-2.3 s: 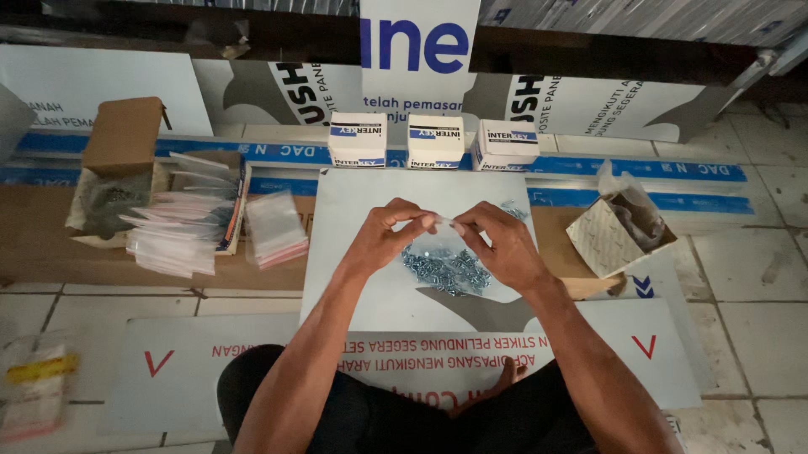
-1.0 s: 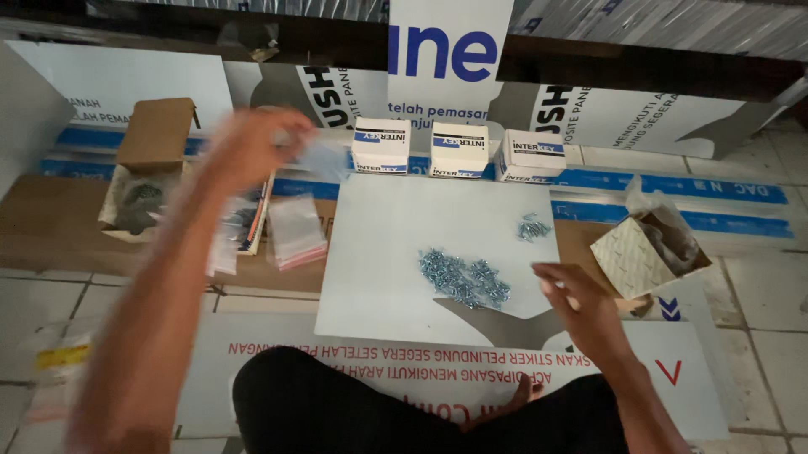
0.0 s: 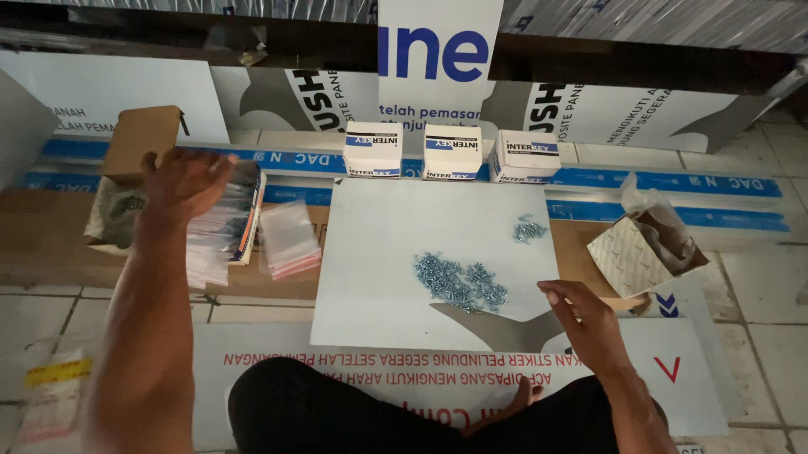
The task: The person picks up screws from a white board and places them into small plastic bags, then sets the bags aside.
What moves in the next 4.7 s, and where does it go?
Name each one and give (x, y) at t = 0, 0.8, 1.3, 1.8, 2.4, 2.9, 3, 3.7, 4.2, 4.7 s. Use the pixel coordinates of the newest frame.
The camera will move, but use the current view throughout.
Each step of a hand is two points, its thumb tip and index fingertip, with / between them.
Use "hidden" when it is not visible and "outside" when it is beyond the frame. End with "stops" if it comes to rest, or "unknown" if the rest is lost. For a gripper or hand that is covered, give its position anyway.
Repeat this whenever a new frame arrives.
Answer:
stack of empty zip bags: (289, 240) (289, 240) (289, 240) (289, 240) (289, 234) (287, 220) (286, 220) (364, 196) (368, 215) (364, 218)
left hand: (235, 159)/(218, 168) (243, 187)/(233, 196) (259, 182)/(236, 166) (277, 210)/(281, 175) (295, 276)/(304, 232) (294, 252)/(295, 235) (291, 238)/(294, 231) (365, 223)/(370, 214) (358, 220)/(362, 182) (163, 216)/(157, 215)

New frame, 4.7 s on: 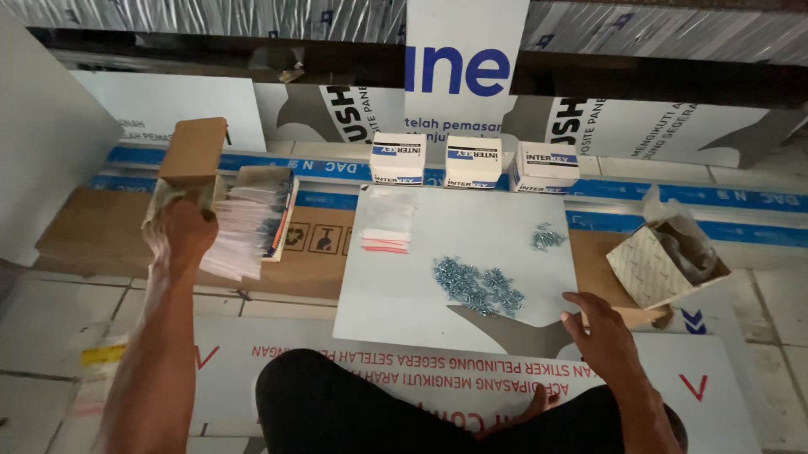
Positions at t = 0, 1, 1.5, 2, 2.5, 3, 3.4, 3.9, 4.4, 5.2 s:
cardboard box of filled zip bags: (249, 222) (249, 222) (249, 222) (247, 218) (265, 230) (293, 241) (298, 241) (308, 240) (302, 240) (297, 242)
left hand: (208, 215)/(203, 214) (216, 223)/(213, 222) (202, 196)/(203, 177) (271, 241)/(271, 233) (298, 246)/(296, 247) (342, 272)/(335, 277) (315, 175)/(308, 187) (331, 195)/(326, 194) (331, 209)/(315, 222) (322, 167)/(318, 182)
right hand: (566, 316)/(565, 297) (565, 315)/(563, 297) (564, 317)/(562, 298) (564, 317)/(562, 299) (562, 319)/(561, 301) (562, 320)/(560, 304) (487, 295)/(479, 281) (318, 282)/(324, 261) (325, 270)/(329, 265) (367, 253)/(364, 250)

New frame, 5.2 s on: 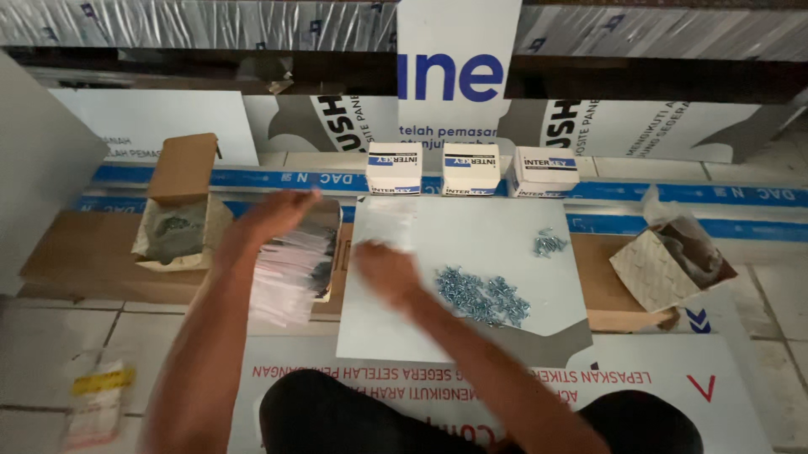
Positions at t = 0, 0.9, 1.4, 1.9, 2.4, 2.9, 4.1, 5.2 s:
clear zip bag with red seal: hidden (402, 236) (478, 292) (487, 297) (485, 300) (492, 292) (483, 292) (484, 304)
left hand: (317, 187)/(313, 201) (384, 253)/(386, 243) (476, 279)/(477, 278) (487, 290)/(490, 280) (486, 292)/(487, 281) (500, 304)/(496, 292) (483, 302)/(484, 297) (477, 299)/(470, 305)
right hand: (366, 271)/(364, 267) (416, 236)/(414, 234) (480, 290)/(475, 294) (489, 293)/(484, 300) (493, 290)/(482, 303) (496, 291)/(488, 302) (485, 297)/(482, 294) (493, 307)/(494, 304)

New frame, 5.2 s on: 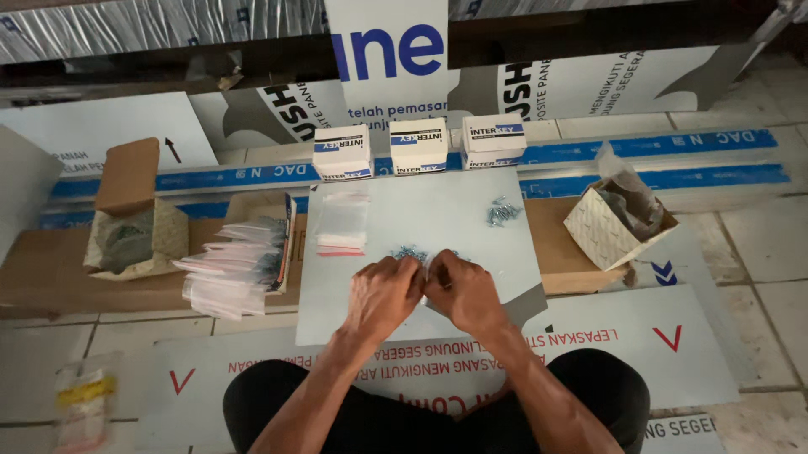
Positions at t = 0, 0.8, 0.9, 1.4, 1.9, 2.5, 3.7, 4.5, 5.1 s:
clear zip bag with red seal: (424, 277) (412, 281) (412, 280) (413, 270) (405, 257) (404, 261) (361, 262) (372, 270) (380, 269)
left hand: (416, 273)/(408, 280) (411, 274)/(412, 271) (409, 275)/(412, 272) (395, 267)/(388, 272) (423, 287)/(409, 201) (415, 280)/(411, 234) (383, 277)/(363, 246) (395, 283)/(373, 245) (401, 279)/(381, 241)
right hand: (435, 280)/(435, 276) (422, 274)/(421, 277) (415, 277)/(419, 277) (429, 287)/(430, 265) (424, 262)/(404, 260) (424, 257)/(411, 249) (430, 246)/(427, 242) (430, 248)/(428, 244) (441, 248)/(438, 245)

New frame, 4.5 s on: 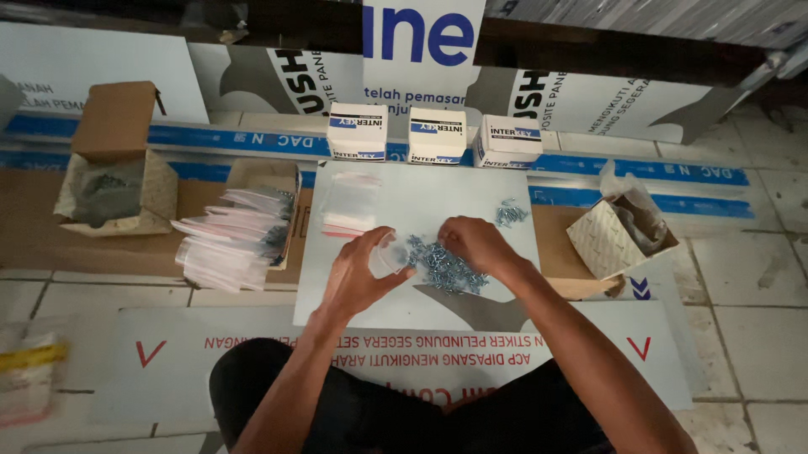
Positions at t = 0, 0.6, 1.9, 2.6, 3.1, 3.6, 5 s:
left hand: (412, 273)/(392, 231) (416, 270)/(399, 228) (409, 257)/(384, 216) (418, 262)/(397, 220) (420, 264)/(397, 221) (419, 261)/(393, 219) (423, 263)/(401, 218)
right hand: (443, 242)/(441, 237) (455, 244)/(450, 239) (439, 241)/(434, 240) (448, 231)/(444, 228) (399, 236)/(399, 234) (403, 236)/(404, 231) (412, 227)/(404, 222)

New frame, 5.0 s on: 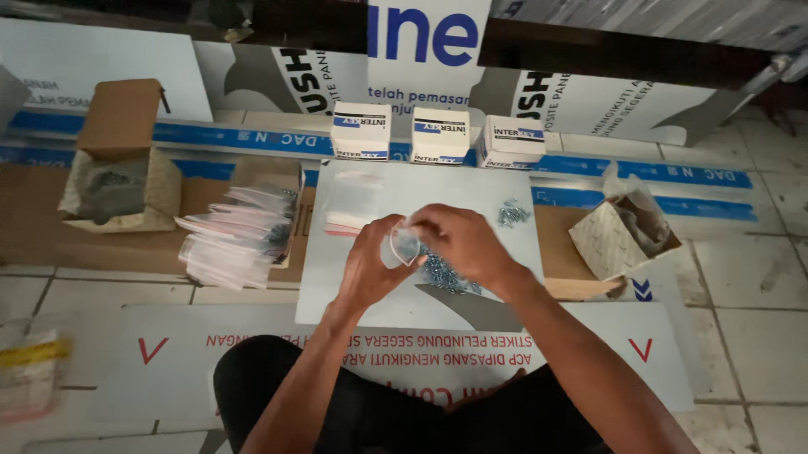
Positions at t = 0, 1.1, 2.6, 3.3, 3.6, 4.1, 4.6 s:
left hand: (425, 262)/(403, 217) (423, 262)/(403, 218) (419, 256)/(396, 216) (420, 259)/(401, 225) (422, 256)/(400, 218) (419, 254)/(392, 216) (411, 253)/(386, 218)
right hand: (414, 225)/(406, 221) (431, 229)/(426, 226) (449, 227)/(444, 228) (440, 225)/(437, 224) (404, 226)/(399, 228) (404, 226)/(392, 219) (437, 237)/(434, 240)

